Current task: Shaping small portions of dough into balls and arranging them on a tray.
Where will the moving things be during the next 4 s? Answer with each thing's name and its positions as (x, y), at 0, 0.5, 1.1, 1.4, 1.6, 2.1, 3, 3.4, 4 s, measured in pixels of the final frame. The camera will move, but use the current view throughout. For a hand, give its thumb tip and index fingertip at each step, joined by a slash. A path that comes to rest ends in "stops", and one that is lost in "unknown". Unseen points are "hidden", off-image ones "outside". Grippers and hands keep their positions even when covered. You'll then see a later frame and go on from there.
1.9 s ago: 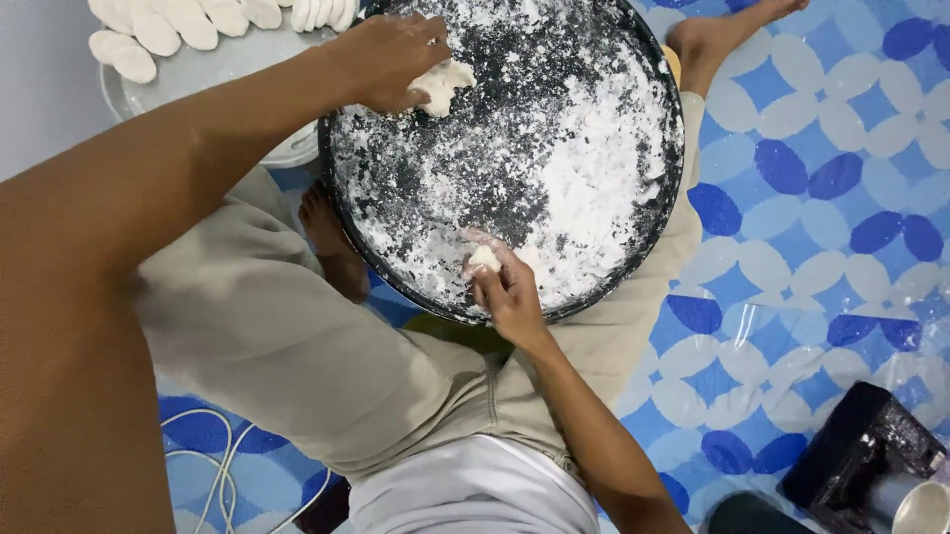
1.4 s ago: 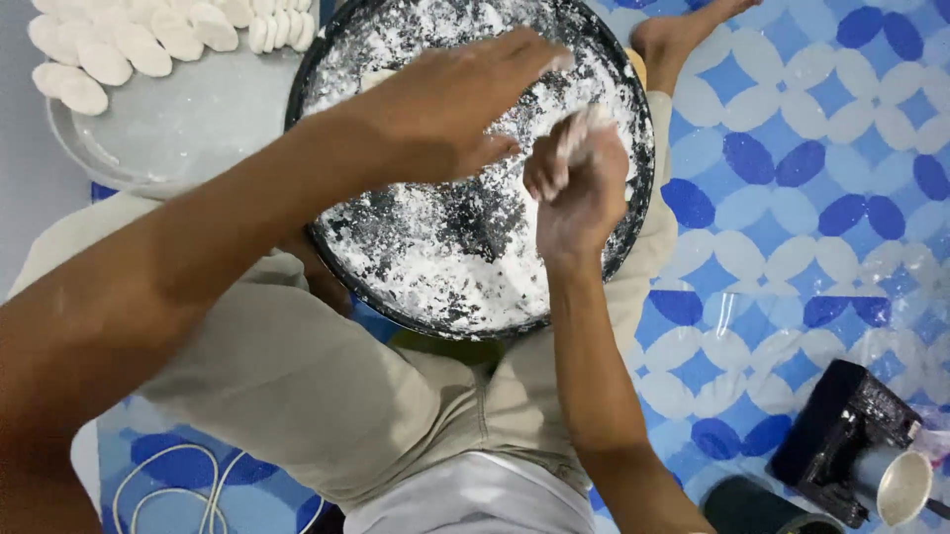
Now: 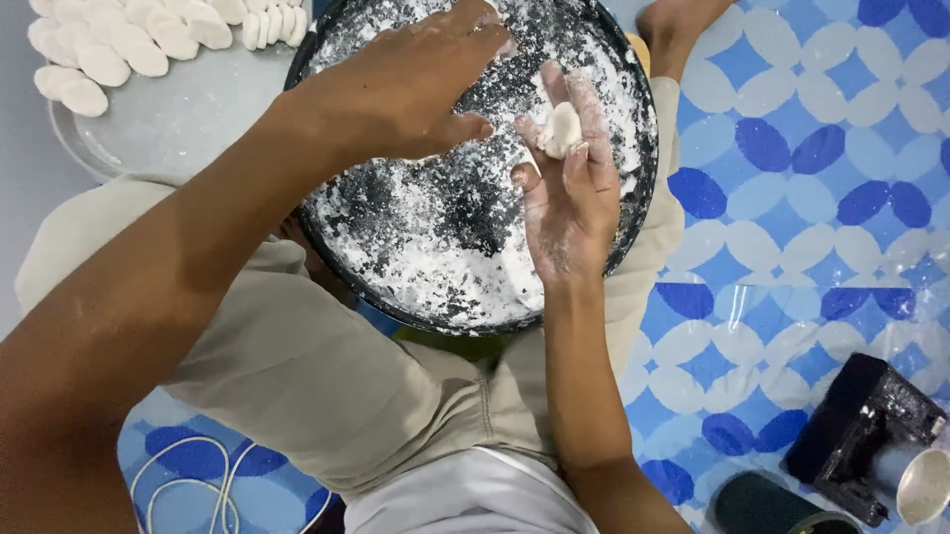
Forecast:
small white dough piece: (561, 129) (571, 162) (565, 134) (585, 163) (588, 143) (576, 164) (575, 174) (567, 142) (582, 165)
left hand: (472, 128)/(493, 38) (472, 139)/(488, 58) (467, 144)/(484, 63) (465, 145)/(478, 72) (466, 148)/(477, 74) (462, 160)/(472, 88) (461, 163)/(472, 95) stops
right hand: (572, 147)/(575, 77) (597, 144)/(593, 100) (565, 154)/(580, 89) (607, 154)/(593, 149) (641, 147)/(584, 130) (598, 169)/(569, 144) (601, 160)/(562, 173) (539, 158)/(581, 83) (601, 157)/(575, 169)

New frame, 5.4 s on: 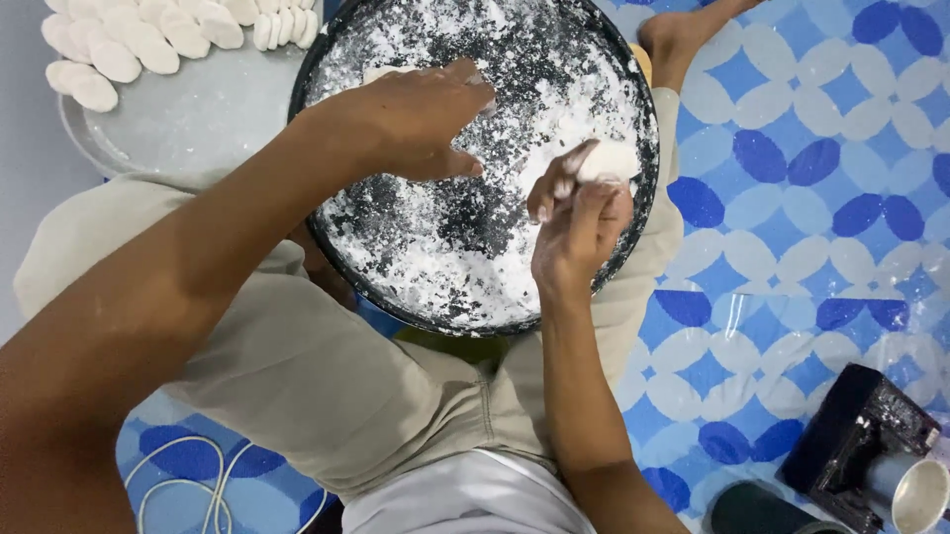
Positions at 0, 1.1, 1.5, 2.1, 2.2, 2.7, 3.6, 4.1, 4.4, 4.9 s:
small white dough piece: (606, 163) (596, 162) (576, 149) (562, 177) (577, 187) (575, 172) (543, 152) (543, 153) (564, 160) (563, 153)
left hand: (468, 171)/(478, 104) (466, 173)/(474, 110) (464, 175)/(474, 106) (466, 174)/(473, 110) (466, 173)/(474, 110) (467, 174)/(473, 110) (496, 145)/(547, 126) (524, 150)/(558, 123) (535, 139)/(577, 132) (505, 144)/(594, 92)
right hand: (607, 178)/(579, 175) (621, 167)/(559, 182) (519, 176)/(541, 133) (565, 189)/(531, 168) (593, 183)/(545, 190) (536, 184)/(537, 161) (502, 181)/(499, 163) (510, 177)/(501, 187) (547, 174)/(531, 163) (566, 149)/(546, 149)

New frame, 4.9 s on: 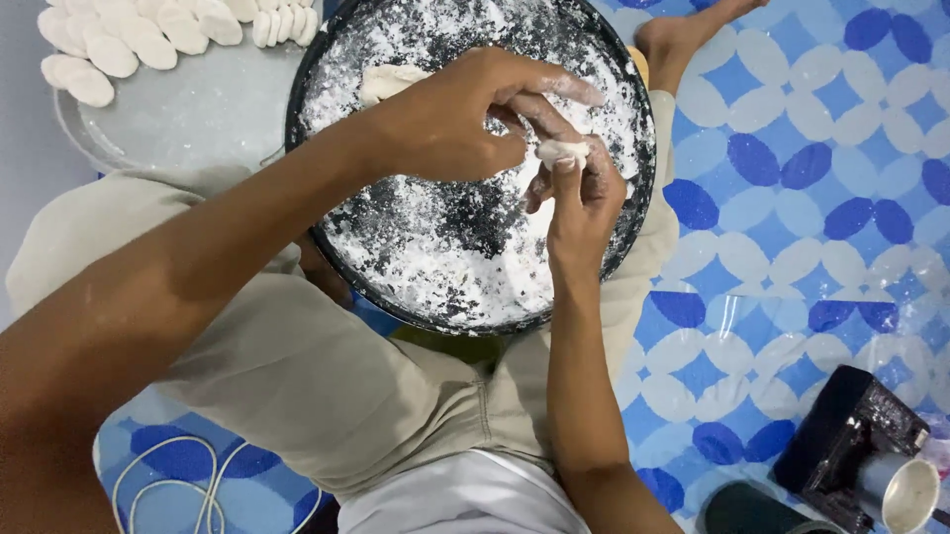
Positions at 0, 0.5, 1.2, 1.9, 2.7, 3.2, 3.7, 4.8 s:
small white dough piece: (563, 153) (574, 165) (553, 174) (543, 147) (595, 146) (572, 173) (587, 151) (580, 142)
left hand: (505, 143)/(594, 92) (537, 121)/(578, 93) (515, 148)/(542, 123) (515, 144)/(548, 95) (507, 152)/(537, 111) (508, 155)/(535, 116) (509, 155)/(536, 115) (562, 156)/(595, 118)
right hand: (565, 149)/(545, 148) (610, 152)/(566, 155) (579, 158)/(526, 169) (546, 166)/(539, 110) (565, 170)/(596, 107) (590, 176)/(554, 155) (581, 168)/(570, 136) (603, 159)/(553, 154)

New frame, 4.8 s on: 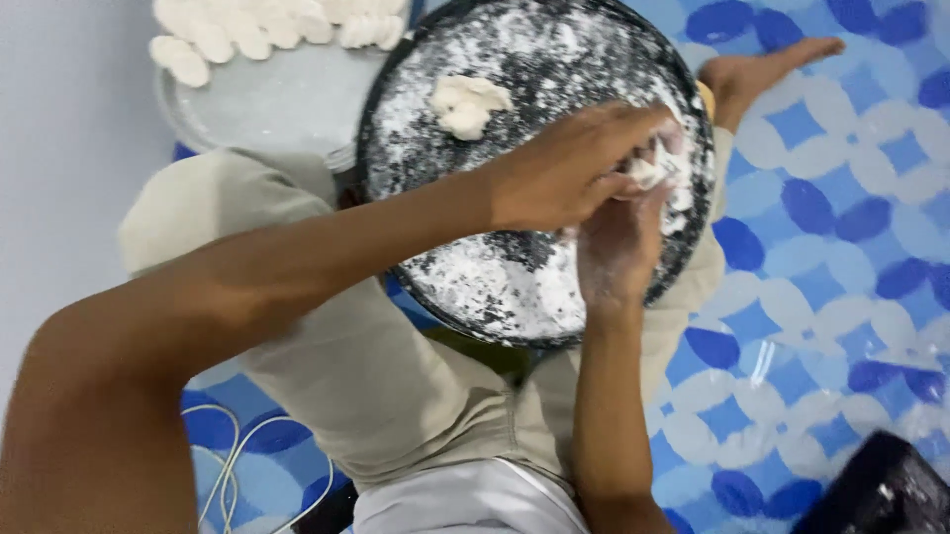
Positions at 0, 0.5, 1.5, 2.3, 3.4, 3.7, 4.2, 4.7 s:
small white dough piece: (649, 169) (608, 181) (699, 199) (586, 194) (542, 227) (535, 230) hidden hidden
left hand: (627, 180)/(669, 148) (651, 169)/(655, 115) (610, 199)/(625, 146) (569, 199)/(559, 136) (536, 158)/(533, 136) (548, 166)/(527, 129) (575, 153)/(556, 197) (582, 151)/(552, 190)
right hand: (669, 188)/(619, 177) (607, 195)/(645, 148) (725, 204)/(680, 194) (584, 202)/(610, 161) (549, 216)/(559, 191) (552, 237)/(544, 204) (604, 234)/(602, 218) (625, 245)/(618, 234)

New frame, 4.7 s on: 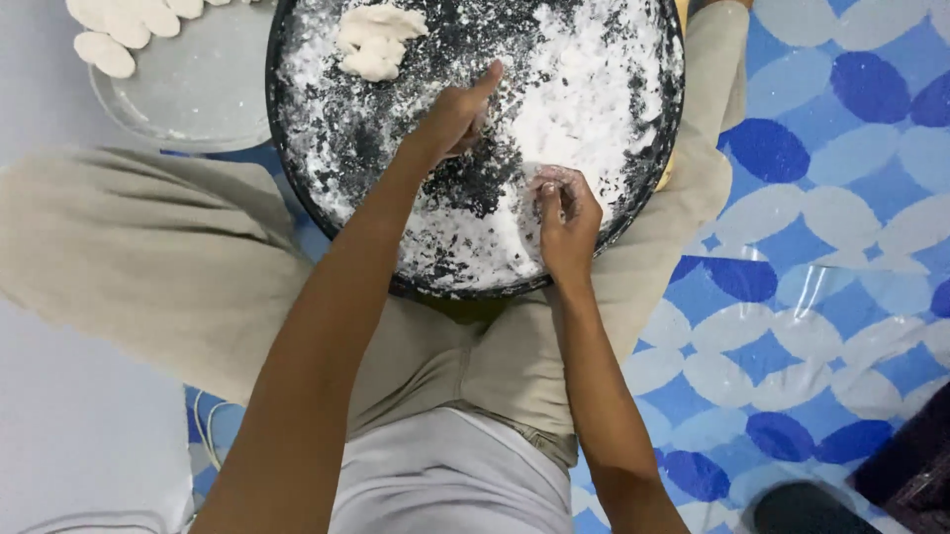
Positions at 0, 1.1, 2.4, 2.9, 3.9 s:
left hand: (496, 75)/(470, 129) (383, 91)/(420, 124) (281, 102)/(331, 115) (286, 100)/(341, 115) (296, 97)/(336, 111)
right hand: (547, 187)/(539, 175) (534, 138)/(518, 149) (417, 93)/(424, 146) (444, 66)/(432, 97) (440, 176)/(439, 131)

